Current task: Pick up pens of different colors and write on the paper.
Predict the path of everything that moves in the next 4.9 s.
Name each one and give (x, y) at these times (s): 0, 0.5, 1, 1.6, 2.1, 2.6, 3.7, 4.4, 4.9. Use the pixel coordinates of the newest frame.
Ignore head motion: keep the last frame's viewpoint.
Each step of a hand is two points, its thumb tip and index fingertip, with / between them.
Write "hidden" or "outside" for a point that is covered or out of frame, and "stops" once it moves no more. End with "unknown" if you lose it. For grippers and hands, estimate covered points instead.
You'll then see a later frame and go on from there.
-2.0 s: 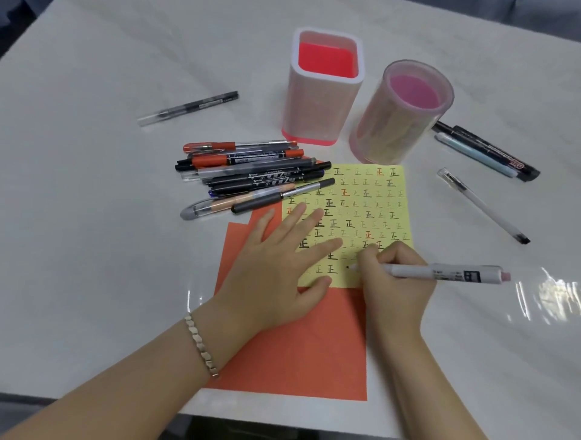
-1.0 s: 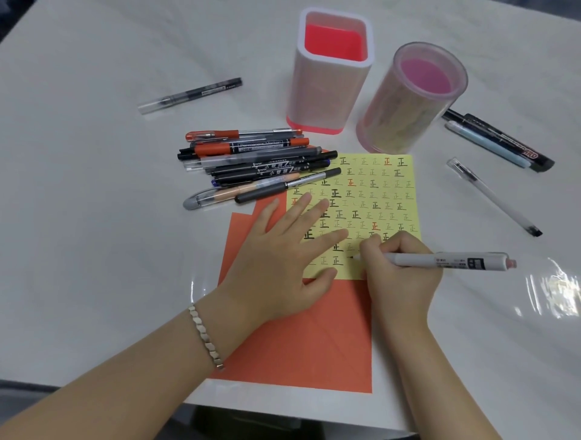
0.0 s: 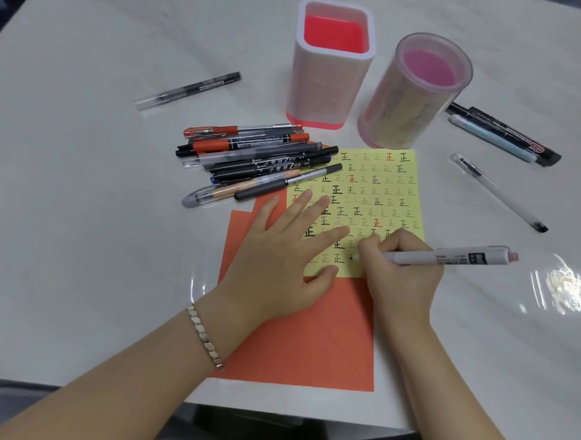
white click pen: (434, 257) (441, 258) (475, 256) (467, 244) (418, 212) (335, 149) (256, 143) stops
translucent pen with black end: (500, 192) (500, 192) (500, 192) (500, 192) (500, 192) (502, 202) (451, 185) (518, 262) (499, 268)
clear pen cap: (465, 163) (465, 163) (465, 163) (465, 163) (465, 163) (458, 174) (349, 211) (299, 206) (273, 204)
left hand: (334, 265)/(345, 229) (335, 265)/(344, 229) (335, 264)/(343, 229) (336, 266)/(345, 232) (402, 231)/(396, 195) (309, 153)/(314, 145) (379, 205)/(379, 227) (301, 210)/(320, 200) (352, 266)/(354, 228)
right hand: (367, 238)/(380, 265) (375, 240)/(390, 266) (412, 204)/(411, 220) (535, 176)/(503, 238) (453, 185)/(440, 180) (496, 192)/(488, 180) (397, 202)/(403, 209) (485, 196)/(435, 233) (430, 215)/(430, 252)

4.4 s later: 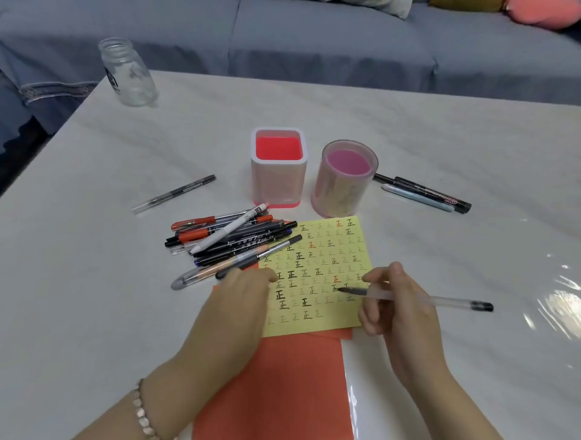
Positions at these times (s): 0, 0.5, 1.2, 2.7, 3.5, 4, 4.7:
translucent pen with black end: (416, 298) (415, 305) (384, 307) (384, 304) (382, 304) (384, 305) (405, 300)
clear pen cap: (266, 275) (247, 275) (247, 275) (247, 275) (247, 275) (247, 275) (266, 276)
left hand: (266, 279)/(281, 269) (317, 320)/(317, 287) (316, 321)/(318, 290) (316, 321)/(318, 288) (316, 320)/(317, 288) (316, 320)/(317, 288) (248, 285)/(252, 273)
right hand: (386, 253)/(364, 284) (363, 270)/(368, 299) (341, 283)/(352, 318) (342, 292)/(354, 318) (342, 290)/(354, 317) (342, 291)/(357, 319) (363, 269)/(360, 291)

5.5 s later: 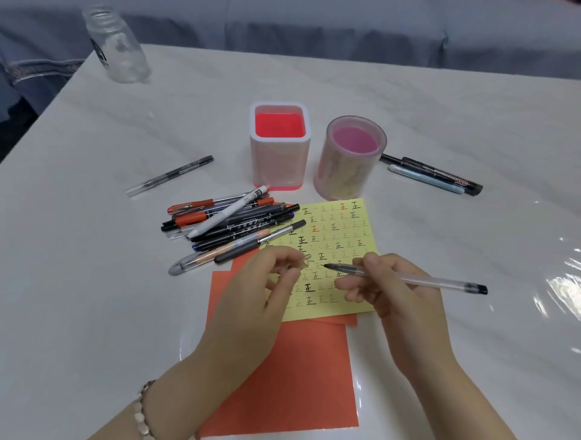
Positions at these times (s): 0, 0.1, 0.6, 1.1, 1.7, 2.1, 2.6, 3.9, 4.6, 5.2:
translucent pen with black end: (406, 279) (409, 279) (421, 281) (452, 273) (439, 274) (454, 256) (294, 213) (256, 244) stops
clear pen cap: (300, 263) (302, 263) (320, 267) (334, 256) (364, 268) (389, 254) hidden hidden hidden hidden
light blue pen: (427, 180) (427, 180) (427, 180) (427, 180) (427, 180) (427, 180) (415, 177) (364, 260) (420, 283) (399, 292)
left hand: (299, 267)/(315, 262) (305, 266)/(319, 263) (325, 273)/(342, 266) (340, 262)/(357, 254) (364, 265)/(375, 256) (404, 250)/(398, 248) (257, 230)/(263, 237) (343, 280)/(342, 274) (321, 297)/(319, 268) (331, 308)/(332, 273)
right hand: (354, 255)/(356, 276) (350, 258)/(357, 274) (375, 259)/(359, 278) (411, 234)/(388, 255) (409, 245)/(390, 268) (412, 231)/(404, 260) (426, 181)/(423, 174) (323, 238)/(355, 272) (391, 260)/(375, 269) (364, 272)/(377, 298)

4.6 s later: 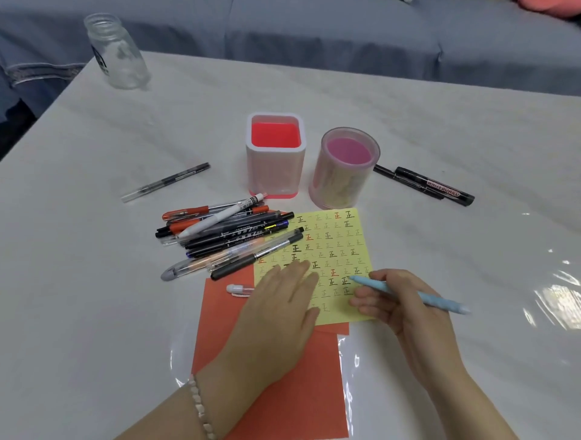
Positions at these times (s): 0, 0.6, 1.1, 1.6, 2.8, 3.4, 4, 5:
light blue pen: (410, 294) (387, 302) (379, 302) (383, 303) (425, 326) (368, 300) (316, 271) (62, 241)
clear pen cap with white tip: (241, 290) (241, 290) (241, 290) (241, 290) (241, 290) (237, 281) (233, 269) (46, 266)
yellow paper with written characters: (311, 266) (311, 266) (311, 266) (311, 266) (311, 266) (304, 277) stops
left hand: (314, 305)/(312, 277) (323, 317)/(325, 281) (323, 315)/(325, 281) (323, 316)/(324, 281) (322, 315)/(325, 282) (272, 291)/(277, 266) (251, 266)/(250, 264) (118, 256)/(107, 252)
right hand: (382, 270)/(367, 279) (356, 282)/(368, 308) (351, 284)/(367, 310) (354, 288)/(366, 310) (382, 316)/(397, 329) (329, 288)/(334, 296) (334, 236)/(289, 250) (145, 209)/(134, 250)

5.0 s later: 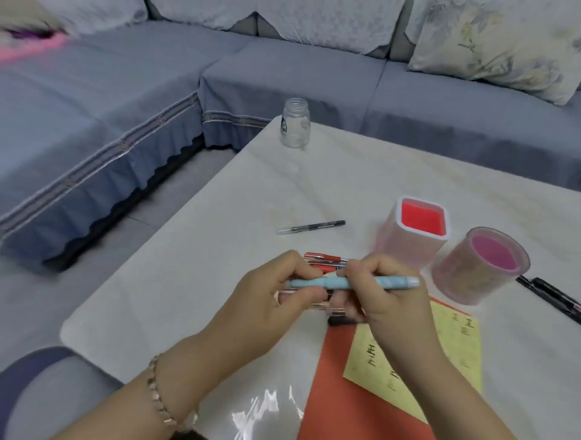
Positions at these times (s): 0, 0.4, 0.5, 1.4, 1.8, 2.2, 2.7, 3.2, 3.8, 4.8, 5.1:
light blue pen: (350, 283) (162, 258) (97, 269) hidden hidden hidden hidden hidden hidden hidden hidden
slim black marker: (551, 300) (551, 300) (551, 300) (551, 300) (551, 300) (551, 300) (537, 311) (572, 379) (566, 411) (527, 410) (553, 429)
black marker cap: hidden hidden hidden hidden hidden hidden (510, 285) (491, 352) (473, 392) (338, 332) (338, 332)
left hand: (332, 291)/(326, 286) (139, 274)/(131, 278) (86, 281)/(79, 283) (147, 275)/(157, 264) (402, 316)/(406, 287) (421, 372)/(405, 347) (422, 371)/(412, 343) (497, 368)/(477, 310) (514, 400)/(504, 404) (426, 397)/(421, 353) (428, 397)/(425, 351)
right hand: (343, 260)/(343, 290) (156, 237)/(153, 265) (90, 251)/(92, 278) (210, 321)/(208, 333) (422, 337)/(417, 346) (542, 324)/(528, 311) (550, 318)/(551, 320) (556, 371)/(564, 377) (521, 364)/(535, 411) (495, 381)/(479, 362) (501, 372)/(485, 391)

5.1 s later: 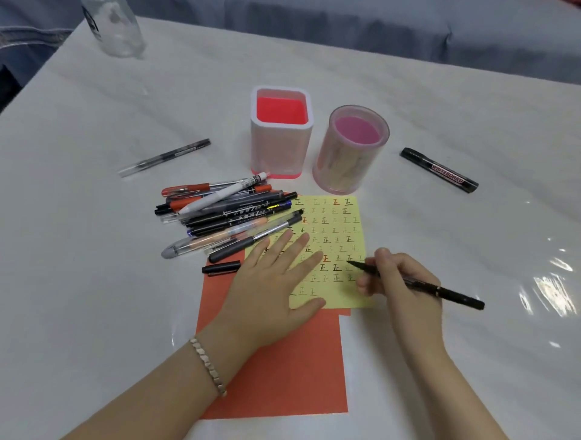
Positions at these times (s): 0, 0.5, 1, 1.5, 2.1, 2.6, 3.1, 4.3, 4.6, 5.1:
slim black marker: (417, 285) (383, 289) (378, 290) (380, 290) (383, 291) (381, 291) (397, 292) (416, 259) (409, 264) (434, 241)
black marker cap: (221, 268) (221, 268) (221, 268) (221, 268) (221, 268) (221, 268) (221, 268) (288, 250) (321, 256) hidden
left hand: (323, 296)/(319, 255) (323, 301)/(325, 259) (322, 301)/(324, 259) (323, 300)/(324, 259) (322, 300)/(324, 258) (322, 299)/(324, 258) (323, 302)/(325, 261) (300, 253)/(306, 249) (337, 259)/(345, 258) (376, 259)/(375, 261)
right hand: (377, 250)/(366, 273) (349, 267)/(356, 298) (344, 268)/(351, 299) (345, 273)/(356, 300) (348, 272)/(359, 299) (344, 274)/(354, 300) (361, 270)/(368, 292) (415, 219)/(368, 243) (396, 235)/(365, 249) (395, 221)/(390, 253)

